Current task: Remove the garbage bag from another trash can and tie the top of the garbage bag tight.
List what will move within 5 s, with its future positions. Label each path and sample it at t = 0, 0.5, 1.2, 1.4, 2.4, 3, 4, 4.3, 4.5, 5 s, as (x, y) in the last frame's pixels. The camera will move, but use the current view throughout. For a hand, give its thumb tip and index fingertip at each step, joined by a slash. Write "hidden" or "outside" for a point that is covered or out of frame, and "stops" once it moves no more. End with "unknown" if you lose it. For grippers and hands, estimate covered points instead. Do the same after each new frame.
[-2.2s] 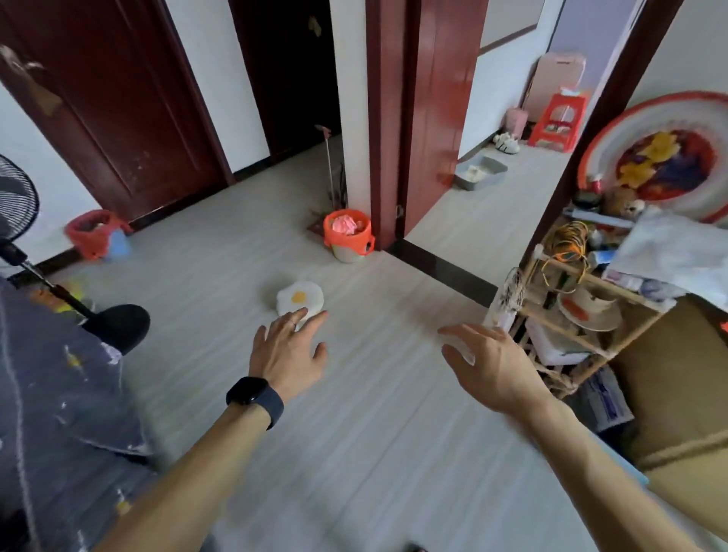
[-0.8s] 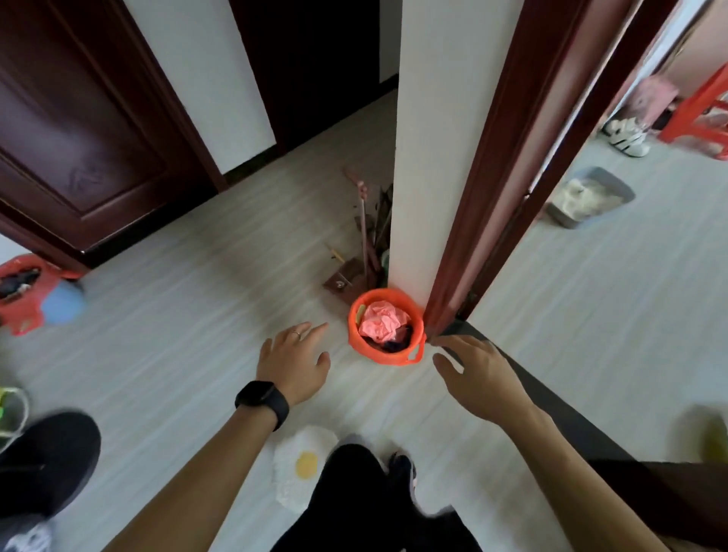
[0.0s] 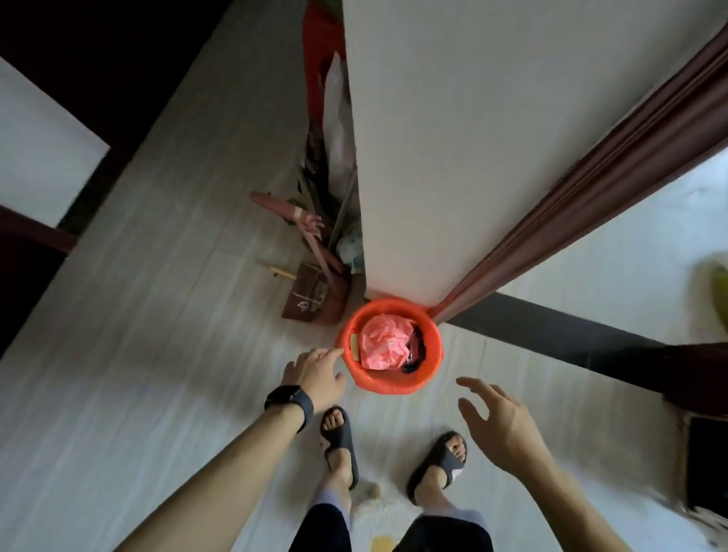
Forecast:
red plastic garbage bag: (390, 346) (390, 346) (390, 346) (393, 356) (392, 363) (390, 356) (385, 362) (376, 364) (376, 370) (382, 383)
left hand: (343, 371)/(343, 346) (362, 338)/(356, 318) (377, 350)/(371, 328) (395, 381)/(400, 355) (362, 360)/(353, 346) (353, 368)/(354, 373) (348, 364)/(350, 368) (328, 349)/(324, 344) (328, 344)/(329, 343) (381, 371)/(380, 364)
right hand: (461, 402)/(455, 382) (437, 340)/(444, 338) (420, 367)/(415, 369) (424, 379)/(425, 377) (415, 373)/(419, 383) (409, 376)/(411, 383) (407, 375)/(410, 383) (415, 376)/(411, 384) (417, 365)/(412, 369) (408, 358)/(406, 354)

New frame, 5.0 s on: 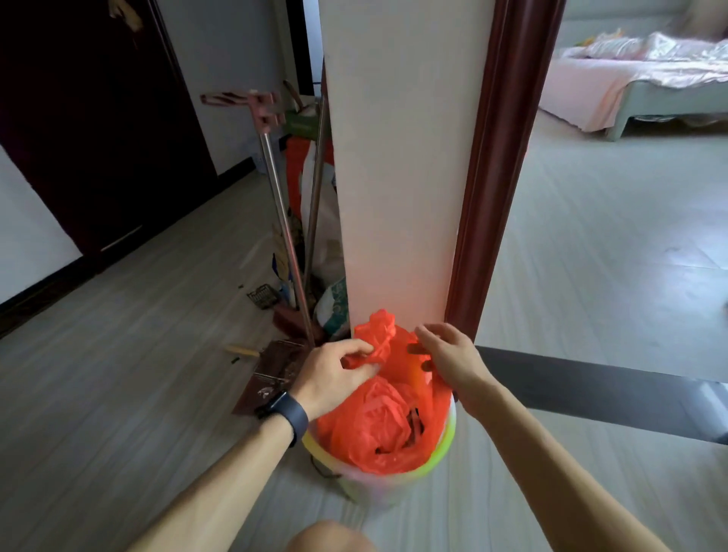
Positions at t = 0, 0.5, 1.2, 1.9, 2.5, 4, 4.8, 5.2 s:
red plastic garbage bag: (383, 404) (387, 408) (389, 339) (630, 394) (628, 493) (598, 498) (592, 523) (593, 541)
left hand: (377, 365)/(376, 356) (363, 367)/(366, 377) (333, 408)/(320, 386) (565, 353)/(528, 281) (660, 468)/(643, 441) (559, 409)/(560, 439) (554, 434)/(576, 455) (609, 477)/(615, 475)
right hand: (418, 327)/(415, 334) (413, 350)/(410, 349) (463, 183)/(448, 174) (675, 220)/(648, 209) (680, 407)/(668, 391) (654, 452)/(629, 470) (653, 479)/(611, 502) (597, 501)/(603, 518)

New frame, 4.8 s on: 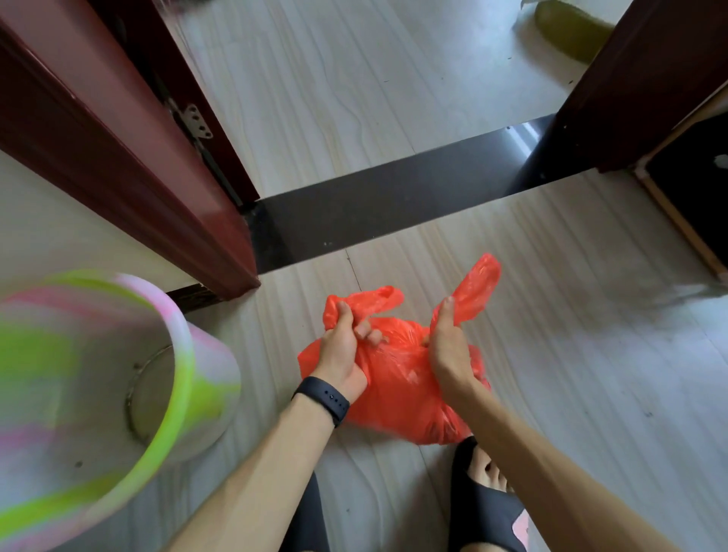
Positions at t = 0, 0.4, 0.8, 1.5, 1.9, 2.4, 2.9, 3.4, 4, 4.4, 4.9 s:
red plastic garbage bag: (398, 381) (402, 401) (399, 397) (402, 397) (408, 394) (404, 390) (406, 389) (406, 388) (407, 408) (398, 383) (398, 386)
left hand: (346, 296)/(374, 309) (408, 319)/(415, 309) (418, 343)/(427, 327) (419, 346)/(417, 351) (404, 325)/(411, 329) (425, 310)/(421, 350) (406, 305)/(417, 325) (367, 291)/(370, 282) (391, 319)/(415, 327) (327, 321)/(336, 330) (311, 330)/(332, 344)
right hand: (451, 293)/(422, 328) (409, 336)/(414, 356) (418, 306)/(400, 329) (437, 308)/(428, 323) (410, 351)/(412, 350) (438, 326)/(427, 314) (417, 325)/(414, 307) (420, 321)/(409, 327) (410, 329)/(414, 354) (512, 345)/(495, 364) (530, 363)/(514, 383)

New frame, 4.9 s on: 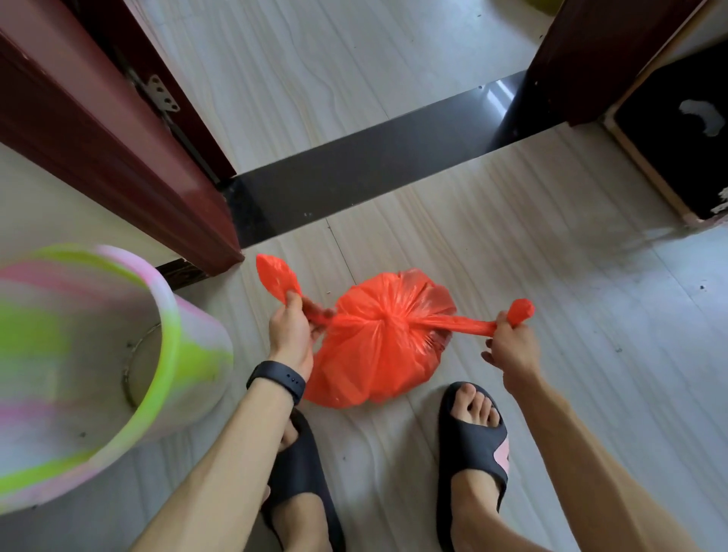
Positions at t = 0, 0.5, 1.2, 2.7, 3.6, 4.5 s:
red plastic garbage bag: (381, 338) (385, 319) (390, 328) (401, 338) (420, 335) (404, 328)
left hand: (293, 291)/(314, 301) (344, 299)/(336, 293) (393, 289)/(393, 280) (415, 297)/(411, 299) (426, 283)/(425, 296) (357, 305)/(355, 305)
right hand: (504, 309)/(491, 328) (424, 325)/(436, 308) (422, 294)/(414, 306) (424, 313)/(420, 316) (440, 284)/(449, 295) (467, 291)/(465, 311)

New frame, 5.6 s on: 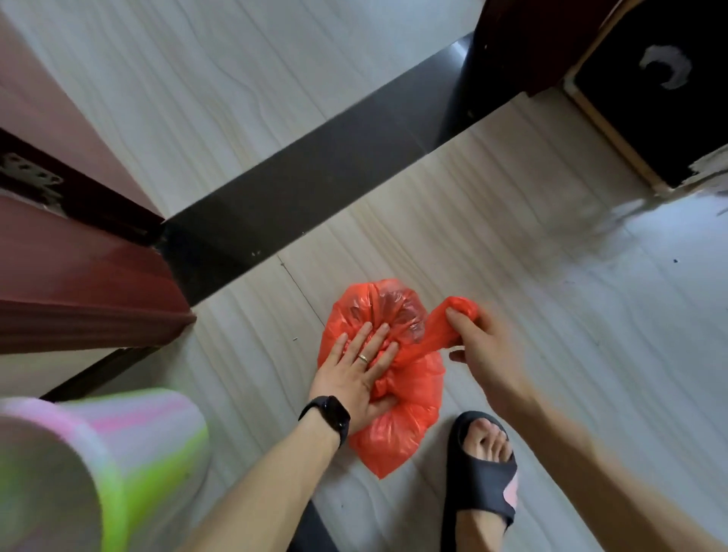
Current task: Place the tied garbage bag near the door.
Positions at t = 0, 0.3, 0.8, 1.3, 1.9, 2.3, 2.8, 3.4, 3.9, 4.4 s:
red plastic garbage bag: (384, 370) (423, 388) hidden hidden hidden hidden hidden hidden hidden hidden
left hand: (396, 396)/(394, 338) (397, 424)/(395, 370) unknown
right hand: (448, 311)/(439, 312) (497, 382)/(487, 393) unknown

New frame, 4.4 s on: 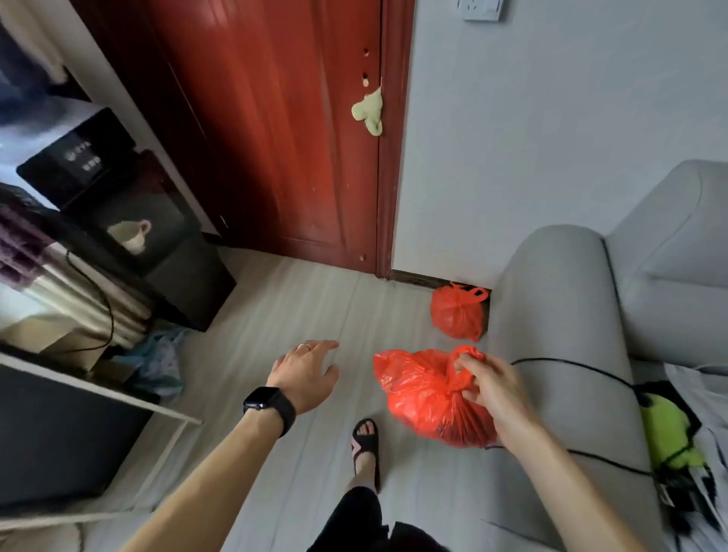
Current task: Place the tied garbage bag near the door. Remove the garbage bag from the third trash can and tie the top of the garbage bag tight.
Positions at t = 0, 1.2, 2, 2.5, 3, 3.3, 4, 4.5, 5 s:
red plastic garbage bag: (438, 396) (404, 263) (410, 284) (410, 284) (410, 284) hidden hidden hidden hidden
left hand: (334, 364)/(336, 341) (383, 205)/(392, 182) (381, 205)/(386, 199) (339, 174)/(339, 174) (248, 332)/(240, 329) outside unknown
right hand: (456, 358)/(453, 365) (410, 256)/(411, 253) (417, 215)/(415, 215) (380, 153)/(375, 154) (284, 250)/(274, 247) (172, 448)/(154, 453) unknown

